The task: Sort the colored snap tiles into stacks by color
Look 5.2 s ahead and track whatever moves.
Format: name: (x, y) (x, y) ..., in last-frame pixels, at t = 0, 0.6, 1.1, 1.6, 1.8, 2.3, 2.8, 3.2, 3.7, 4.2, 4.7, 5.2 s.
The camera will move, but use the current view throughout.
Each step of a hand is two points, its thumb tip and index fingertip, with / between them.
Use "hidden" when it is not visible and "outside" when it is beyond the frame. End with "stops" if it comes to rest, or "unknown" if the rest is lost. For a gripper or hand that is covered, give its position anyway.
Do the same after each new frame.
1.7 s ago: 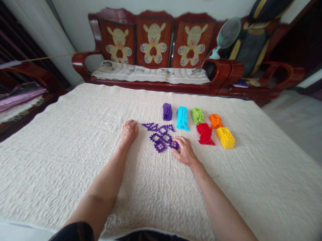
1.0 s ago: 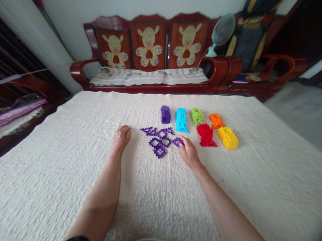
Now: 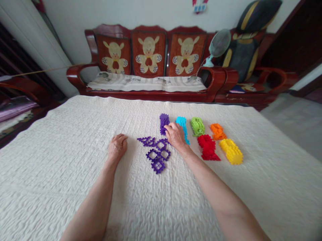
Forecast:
purple square snap tile: (160, 145) (160, 145) (160, 145) (160, 145) (160, 144) (162, 143) (164, 132) (165, 132) hidden hidden hidden hidden
purple square snap tile: (152, 155) (152, 155) (152, 155) (152, 155) (152, 155) (152, 155) (152, 155) (152, 155) (152, 155) (152, 155) (152, 155) (161, 147)
purple square snap tile: (165, 155) (165, 155) (165, 155) (165, 155) (165, 155) (165, 155) (165, 155) (165, 155) (165, 155) (160, 161) (163, 163) (163, 163)
purple triangular snap tile: (167, 141) (165, 141) (158, 149) (151, 163) stops
right hand: (167, 131)/(164, 128) (166, 142)/(162, 137) (156, 152)/(155, 146) (159, 144)/(160, 141) (159, 144)/(161, 142) (162, 140)/(163, 139) (165, 131)/(166, 130) (167, 131)/(169, 129) (162, 145)/(161, 144) (156, 161)/(159, 159) (156, 151)/(155, 152) (163, 145)/(162, 143)

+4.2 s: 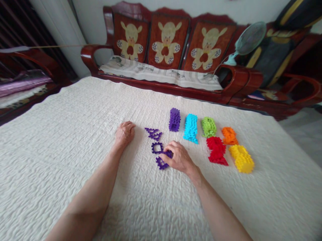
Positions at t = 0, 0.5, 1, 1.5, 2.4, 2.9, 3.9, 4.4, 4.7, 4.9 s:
purple square snap tile: (157, 148) (158, 148) (169, 141) (168, 147) (174, 126) hidden hidden hidden hidden hidden
purple square snap tile: (169, 155) (173, 158) (173, 158) (173, 158) (173, 158) (173, 158) (176, 151) (177, 148) stops
right hand: (162, 154)/(165, 153) (162, 144)/(161, 145) (171, 140)/(170, 138) (174, 137)/(171, 138) (177, 127)/(176, 124) (179, 144)/(175, 141) (179, 149)/(180, 147) stops

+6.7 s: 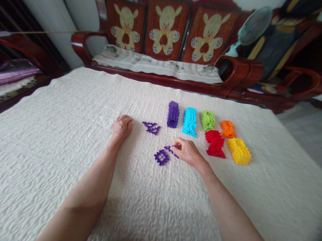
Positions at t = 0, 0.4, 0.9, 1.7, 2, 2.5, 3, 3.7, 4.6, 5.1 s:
purple square snap tile: (162, 157) (161, 158) (171, 136) (172, 123) (171, 124) hidden hidden hidden hidden hidden
purple triangular snap tile: (173, 151) (173, 150) (173, 148) (173, 148) (173, 148) (173, 148) (177, 142) (180, 140) (178, 148) (172, 126)
right hand: (172, 149)/(173, 148) (168, 159)/(158, 158) (176, 137)/(170, 133) (175, 126)/(170, 123) (178, 125)/(176, 120) (172, 151)/(171, 140) (178, 145)/(175, 136) (178, 140)/(177, 136) (181, 144)/(177, 145) (177, 129)/(174, 128)

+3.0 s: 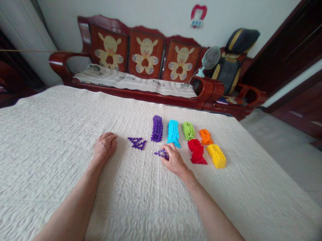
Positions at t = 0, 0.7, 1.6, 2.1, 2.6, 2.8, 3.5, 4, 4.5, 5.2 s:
purple triangular snap tile: (163, 154) (166, 153) (164, 160) (157, 139) hidden hidden hidden hidden hidden hidden
purple triangular snap tile: (139, 145) (139, 145) (139, 145) (139, 145) (138, 145) (138, 146) (144, 149) (156, 140) (155, 141) hidden
right hand: (164, 157)/(161, 149) (164, 152)/(163, 148) (167, 156)/(163, 158) (161, 141)/(159, 141) (146, 148)/(140, 145) (142, 151)/(136, 147) (148, 148)/(143, 144) (159, 141)/(157, 136) (155, 143)/(151, 138) (136, 146)/(133, 144)

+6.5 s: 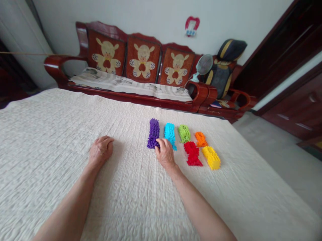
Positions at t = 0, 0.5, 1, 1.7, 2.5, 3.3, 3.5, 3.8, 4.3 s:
left hand: (111, 143)/(114, 142) (110, 144)/(114, 142) (102, 175)/(108, 170) (100, 178)/(106, 172) (101, 173)/(104, 170) (101, 173)/(105, 171) (101, 170)/(105, 166) (129, 131)/(130, 132) (157, 118)/(157, 118)
right hand: (157, 146)/(156, 140) (163, 160)/(161, 152) (168, 183)/(164, 178) (169, 182)/(165, 178) (158, 157)/(155, 149) (156, 154)/(155, 143) (155, 154)/(155, 142) (151, 148)/(158, 136) (151, 148)/(159, 137)

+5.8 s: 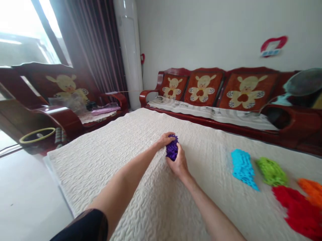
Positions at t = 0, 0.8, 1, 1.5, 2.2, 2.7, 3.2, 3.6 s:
stack of purple snap tiles: (172, 148) (125, 134) (125, 138) (128, 139) (122, 141) (129, 138) (131, 139) (126, 139)
left hand: (174, 139)/(175, 135) (130, 125)/(129, 123) (127, 126)/(127, 125) (140, 131)/(138, 127) (122, 136)/(122, 132) (140, 129)/(139, 123) (142, 130)/(142, 124) (131, 134)/(132, 131)
right hand: (168, 156)/(176, 143) (119, 141)/(131, 131) (136, 148)/(141, 136) (158, 153)/(157, 145) (138, 150)/(140, 144) stops

